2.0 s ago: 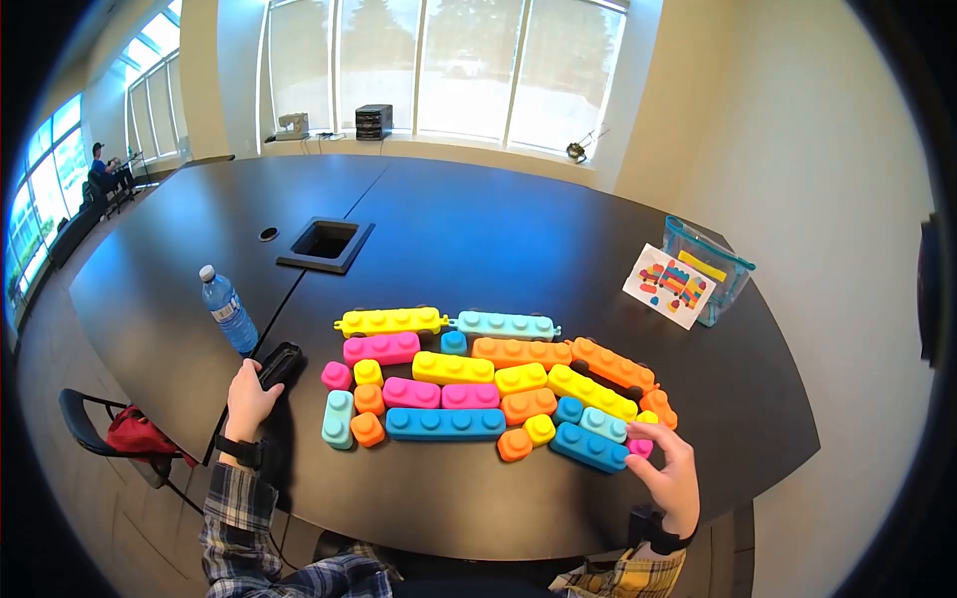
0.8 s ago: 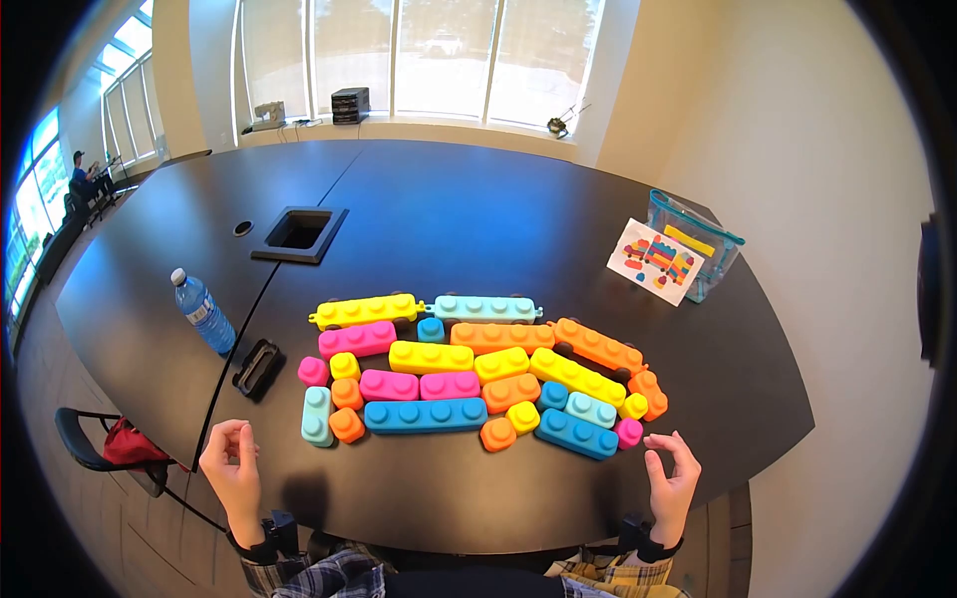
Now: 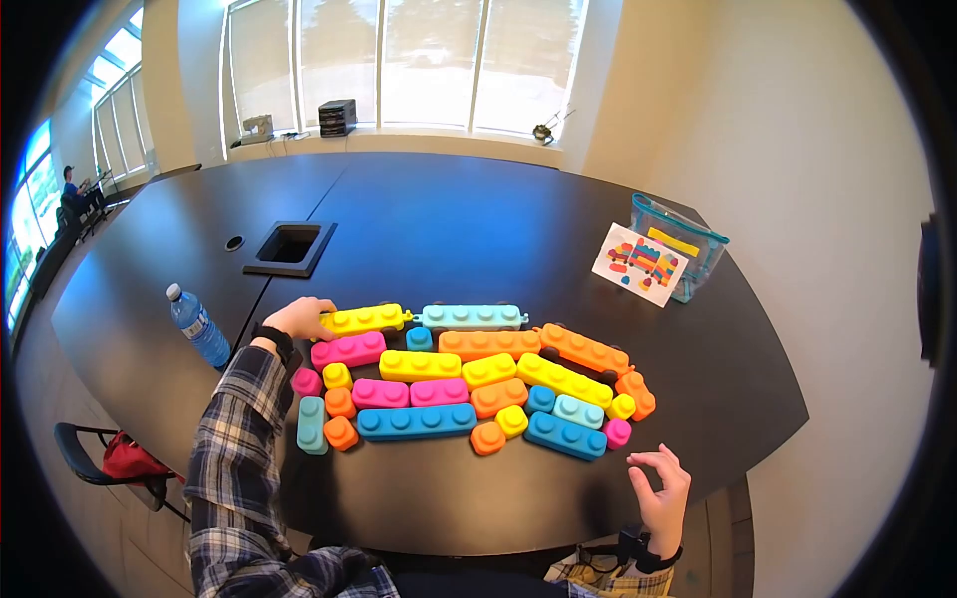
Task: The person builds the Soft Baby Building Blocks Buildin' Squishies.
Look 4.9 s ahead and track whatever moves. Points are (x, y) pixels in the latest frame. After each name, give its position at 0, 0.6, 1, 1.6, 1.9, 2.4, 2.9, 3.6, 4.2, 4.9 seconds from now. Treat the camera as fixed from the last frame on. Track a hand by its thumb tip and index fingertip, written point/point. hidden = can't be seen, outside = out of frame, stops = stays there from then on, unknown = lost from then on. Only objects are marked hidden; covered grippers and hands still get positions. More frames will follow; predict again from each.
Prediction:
yellow wheeled base block: (363, 318) (465, 450) (482, 464) (477, 455) stops
small pink one-stud block: (307, 381) (307, 381) (307, 381) (307, 381) (307, 381) (306, 381) (313, 381) (424, 450) stops
left hand: (335, 336)/(332, 309) (417, 468)/(420, 423) (446, 481)/(441, 445) (446, 470)/(432, 429) (447, 470)/(432, 430) (295, 386)/(300, 364) (309, 391)/(301, 368) (419, 461)/(423, 432) (427, 459)/(424, 430) (321, 354)/(322, 332)
right hand: (630, 466)/(634, 456) (566, 459)/(573, 434) (523, 469)/(524, 448) stops

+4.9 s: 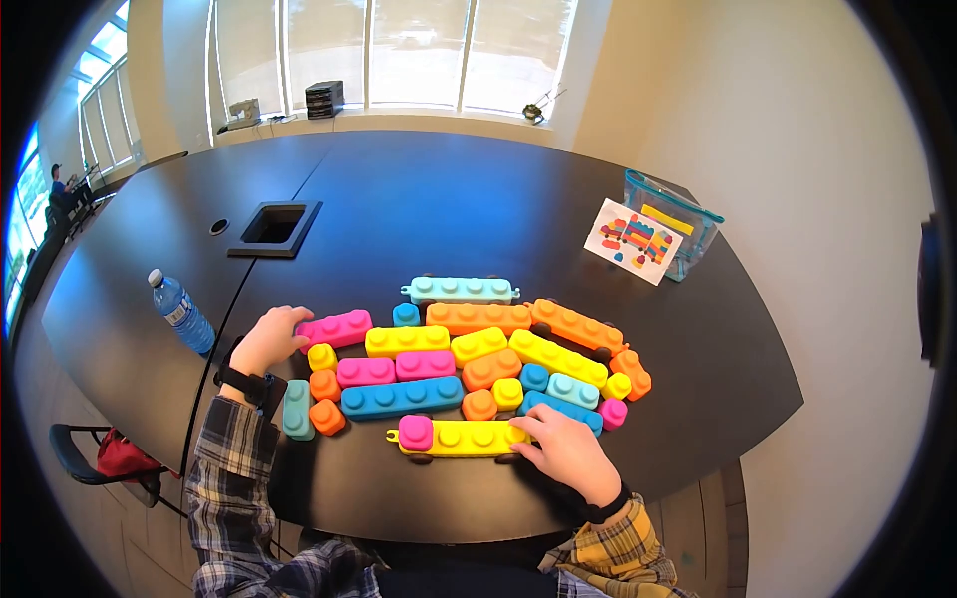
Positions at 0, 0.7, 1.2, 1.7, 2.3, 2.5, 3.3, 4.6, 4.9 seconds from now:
pink three-stud block: (333, 329) (456, 393) (490, 414) (482, 433) (480, 433) (479, 433) (478, 433) (485, 434) (486, 435)
small yellow one-stud block: (321, 357) (321, 357) (321, 357) (321, 357) (321, 357) (321, 357) (321, 357) (445, 425) (445, 426)
left hand: (307, 336)/(307, 313) (413, 412)/(420, 379) (423, 439)/(422, 380) (422, 447)/(418, 415) (422, 446)/(418, 415) (421, 447)/(418, 414) (322, 370)/(315, 333) (447, 436)/(450, 407) (443, 439)/(445, 404)
right hand: (514, 443)/(514, 423) (491, 426)/(497, 361) (509, 436)/(512, 395) (497, 449)/(490, 412) (503, 450)/(495, 409) (497, 464)/(482, 419) (520, 448)/(512, 412) (521, 437)/(515, 416) (520, 438)/(516, 416)

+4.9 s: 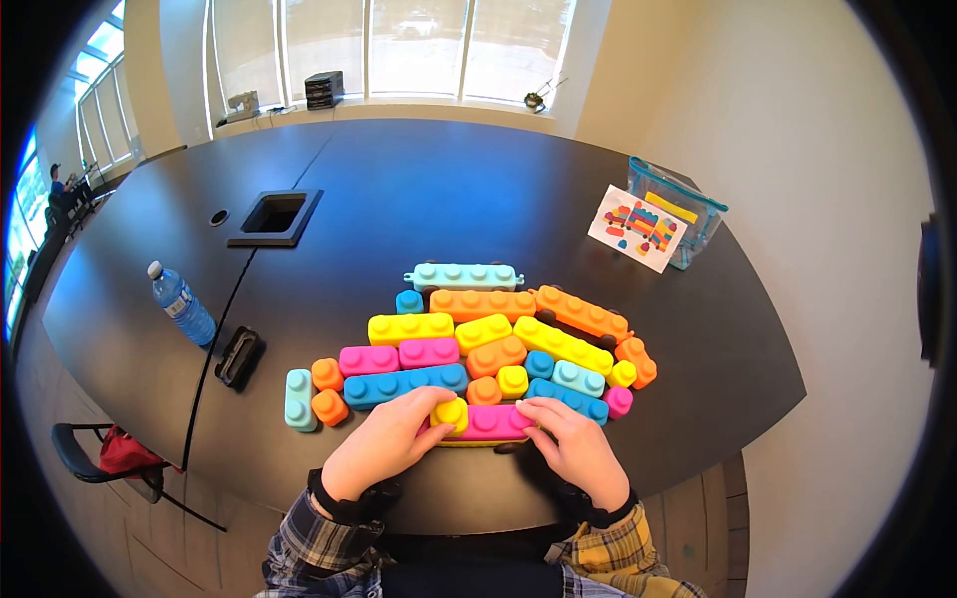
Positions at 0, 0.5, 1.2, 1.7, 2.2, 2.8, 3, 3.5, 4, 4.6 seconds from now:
pink three-stud block: (490, 423) (484, 423) (490, 424) (485, 433) (482, 437) stops
light blue two-stud block: (299, 399) (298, 397) (431, 396) (510, 402) (504, 414) (501, 417) (501, 417) (501, 416) (499, 418) (508, 419)
small orange one-stud block: (326, 374) (326, 374) (326, 374) (326, 374) (326, 374) (326, 374) (326, 374) (326, 372) (459, 392) (483, 405)
left hand: (447, 428)/(449, 392) (318, 423)/(293, 374) (407, 422)/(421, 380) (444, 441)/(447, 382) (435, 431)/(443, 392) (431, 430)/(440, 392) (391, 409)/(395, 363) (326, 380)/(316, 363) (460, 407)/(459, 371) (486, 423)/(484, 386)
right hand: (525, 427)/(521, 404) (525, 426)/(521, 403) (497, 429)/(492, 362) (519, 420)/(517, 374) (511, 426)/(503, 394) (507, 429)/(499, 398) (519, 426)/(517, 388) stops

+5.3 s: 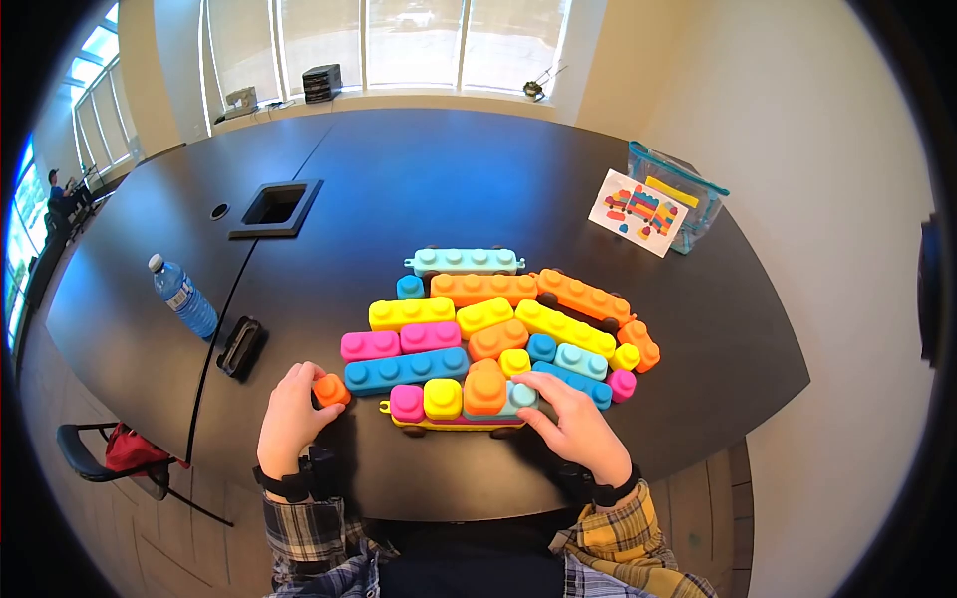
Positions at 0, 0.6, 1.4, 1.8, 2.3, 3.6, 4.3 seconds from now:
yellow wheeled base block: (458, 426) (472, 429) (464, 427) (469, 430) (452, 402) (367, 309) (355, 314)
small pink one-stud block: (407, 402) (409, 403) (413, 404) (422, 417) hidden hidden (311, 318)
pink three-stud block: (476, 420) (476, 420) (477, 421) (480, 424) hidden (364, 300) (363, 299)
small yellow one-stud block: (443, 398) (443, 398) (443, 399) (448, 405) (411, 383) (331, 297) (329, 292)
light blue two-stud block: (510, 401) (517, 395) (500, 416) (503, 420) hidden (371, 283) (371, 280)
small orange one-stud block: (484, 387) (484, 387) (484, 387) (489, 395) (459, 366) (352, 267) (350, 262)
small orange one-stud block: (329, 390) (483, 376) (527, 391) (531, 394) (515, 355) (379, 251) (377, 246)
light blue wheeled base block: (465, 262) (465, 262) (465, 262) (465, 262) (465, 262) (457, 260) (476, 295)
left hand: (334, 406)/(320, 378) (474, 409)/(477, 347) (433, 417)/(433, 380) (438, 429)/(446, 380) (416, 404)/(409, 356) (340, 325)/(321, 295) (391, 380)/(367, 298)
right hand: (518, 410)/(519, 375) (491, 406)/(490, 341) (528, 409)/(531, 368) (520, 424)/(520, 377) (506, 388)/(511, 333) (490, 266)/(479, 245) (519, 317)/(508, 275)

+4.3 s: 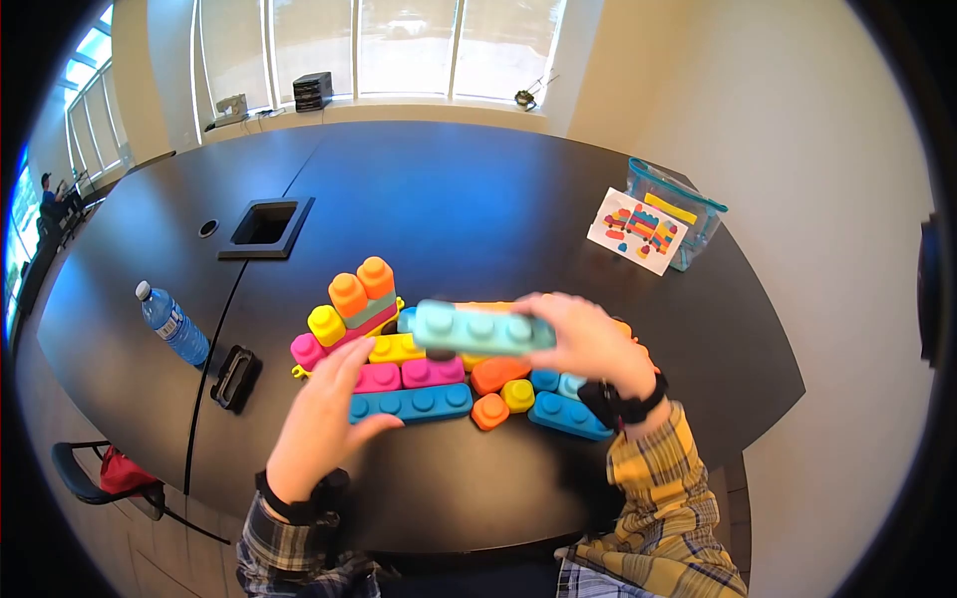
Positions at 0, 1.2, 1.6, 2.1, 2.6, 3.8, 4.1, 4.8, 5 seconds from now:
light blue wheeled base block: (481, 330) (478, 447) (479, 448) (480, 449) (474, 451) (475, 464) stops
orange four-stud block: (484, 316) (484, 316) (484, 316) (482, 315) (498, 370) (474, 442) stops
left hand: (395, 420)/(368, 337) (443, 475)/(428, 423) (441, 473)/(433, 425) (438, 474)/(436, 426) (424, 454)/(402, 388) (420, 455)/(410, 429) (417, 455)/(410, 428) (414, 432)/(408, 408) (408, 338)/(414, 322)
right hand: (525, 352)/(513, 309) (533, 446)/(531, 433) (541, 366)/(545, 340) (525, 308)/(529, 299) (557, 367)/(562, 348) (526, 447)/(531, 423) stops

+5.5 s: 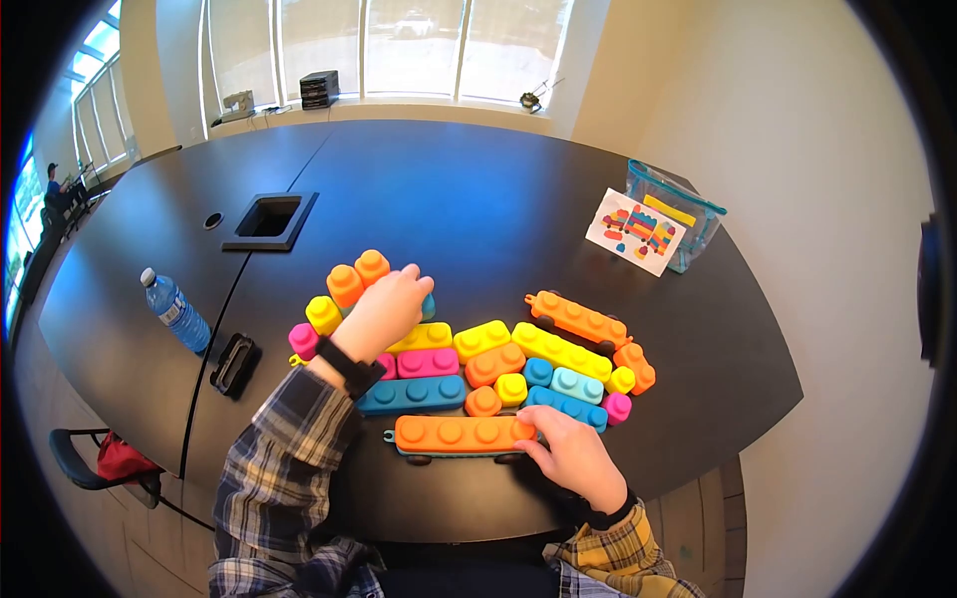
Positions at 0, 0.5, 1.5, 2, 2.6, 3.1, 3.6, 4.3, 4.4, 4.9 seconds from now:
small dark blue one-stud block: (426, 306) (397, 416) (410, 427) stops
yellow three-stud block: (420, 336) (420, 336) (420, 336) (420, 336) (420, 336) (403, 338) (434, 325) (479, 424) stops
left hand: (411, 302)/(417, 296) (393, 424)/(391, 398) (416, 439)/(405, 413) (419, 456)/(420, 413) (414, 454)/(410, 405) stops
right hand: (519, 441)/(523, 415) (515, 440)/(520, 415) (515, 440)/(521, 418) (513, 442)/(519, 418) (518, 422)/(521, 389) (441, 338)/(442, 321) (478, 321)/(484, 302) (528, 428)/(516, 397) (527, 435)/(506, 401) (498, 442)/(487, 399)

